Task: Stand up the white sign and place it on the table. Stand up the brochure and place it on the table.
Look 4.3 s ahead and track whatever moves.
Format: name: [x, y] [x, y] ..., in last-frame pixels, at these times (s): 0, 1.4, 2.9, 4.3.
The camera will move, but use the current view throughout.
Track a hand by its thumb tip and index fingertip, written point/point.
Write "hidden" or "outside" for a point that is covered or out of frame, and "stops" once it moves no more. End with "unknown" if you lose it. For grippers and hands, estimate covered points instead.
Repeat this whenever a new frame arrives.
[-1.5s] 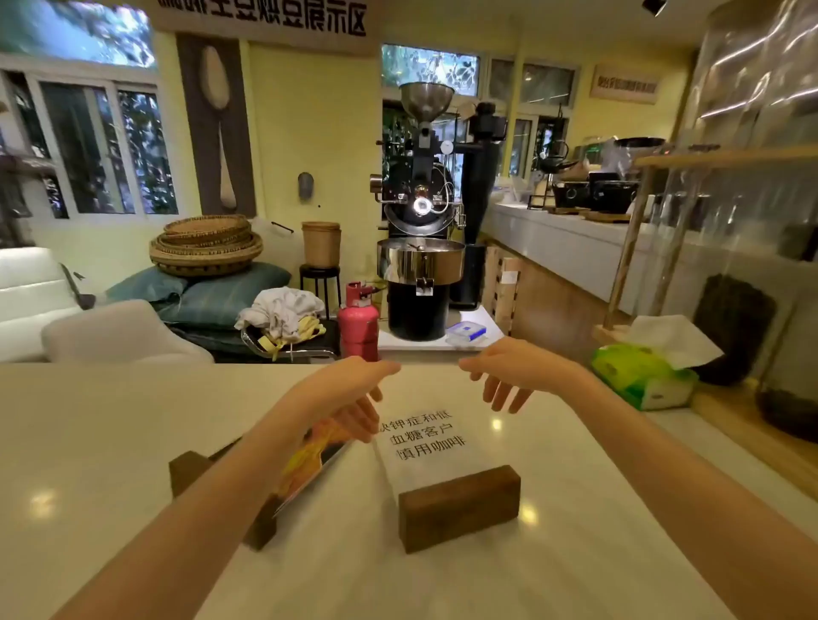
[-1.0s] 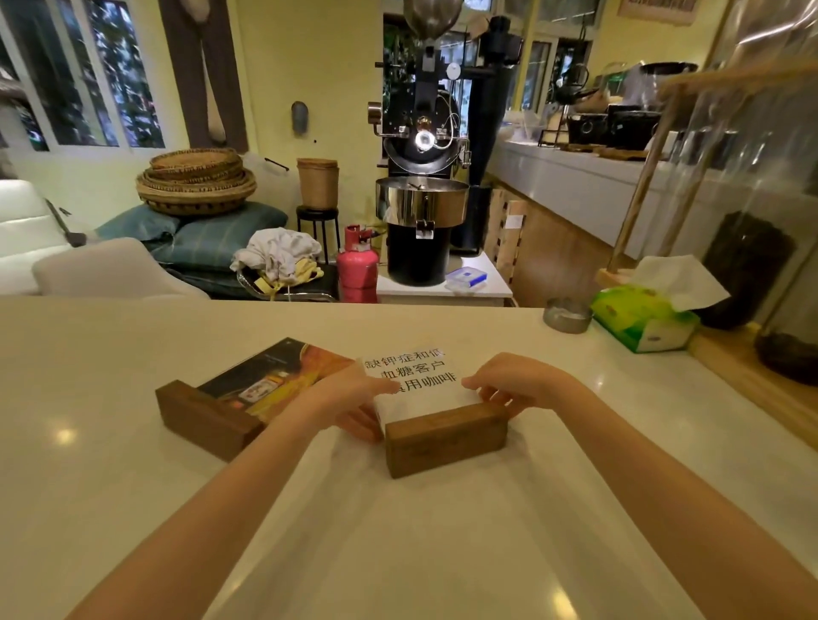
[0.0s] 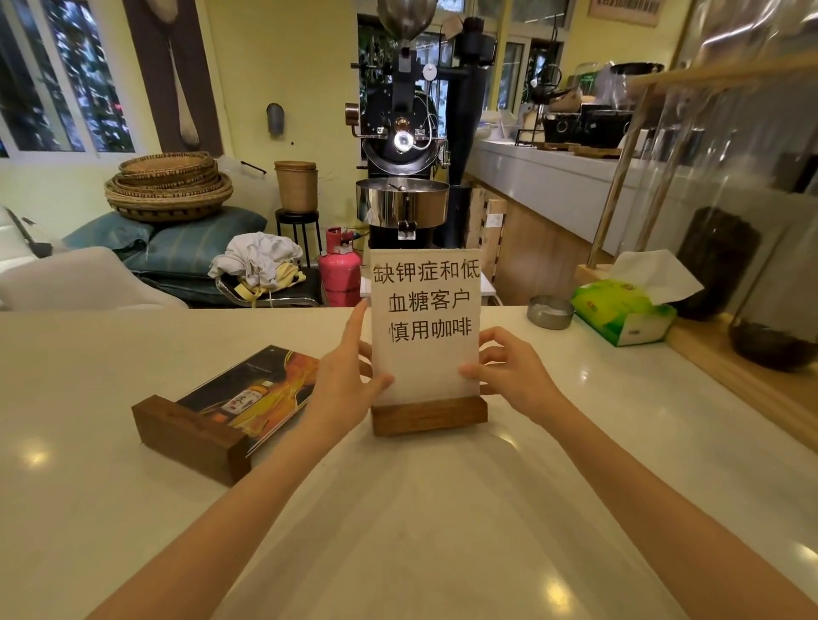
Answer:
white sign with wooden base: [427, 340] [437, 351] [437, 351] [464, 356]
colorful brochure with wooden base: [236, 409] [230, 411] [232, 369] [302, 354]
left hand: [394, 375]/[363, 293] [241, 381]/[234, 359] [244, 384]/[227, 347] [318, 380]/[274, 315]
right hand: [460, 364]/[468, 346] [286, 408]/[292, 418] [301, 400]/[314, 363] [498, 382]/[492, 344]

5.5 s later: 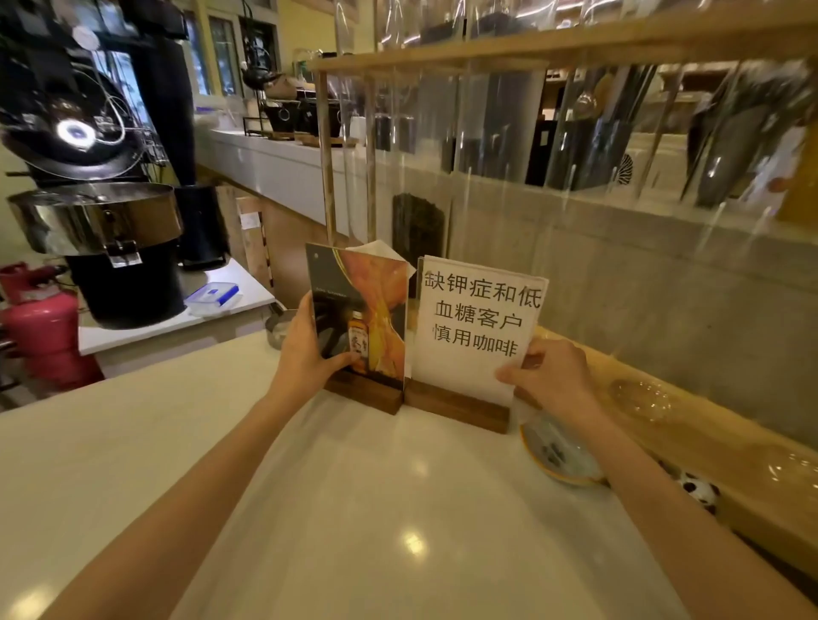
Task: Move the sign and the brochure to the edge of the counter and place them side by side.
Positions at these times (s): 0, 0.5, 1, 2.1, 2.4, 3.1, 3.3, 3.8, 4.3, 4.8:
white sign with wooden base: [473, 343] [509, 336] [516, 331] [513, 332] [513, 334] stops
colorful brochure with wooden base: [362, 326] [413, 306] [426, 299] [434, 293] stops
left hand: [363, 351]/[325, 291] [412, 335]/[380, 274] [429, 336]/[396, 273] [449, 355]/[416, 298] [463, 384]/[468, 366] [451, 375]/[451, 350] [433, 370]/[435, 347] [433, 367]/[436, 348] [432, 366]/[431, 342] [438, 369]/[435, 342]
right hand: [497, 375]/[500, 359] [530, 373]/[532, 354] [534, 370]/[536, 356] [529, 364]/[535, 339] [549, 318]/[548, 293] [521, 243]/[520, 231] [470, 233]/[472, 241] [446, 242]/[451, 249] [448, 245]/[451, 246] [452, 263]/[481, 262]

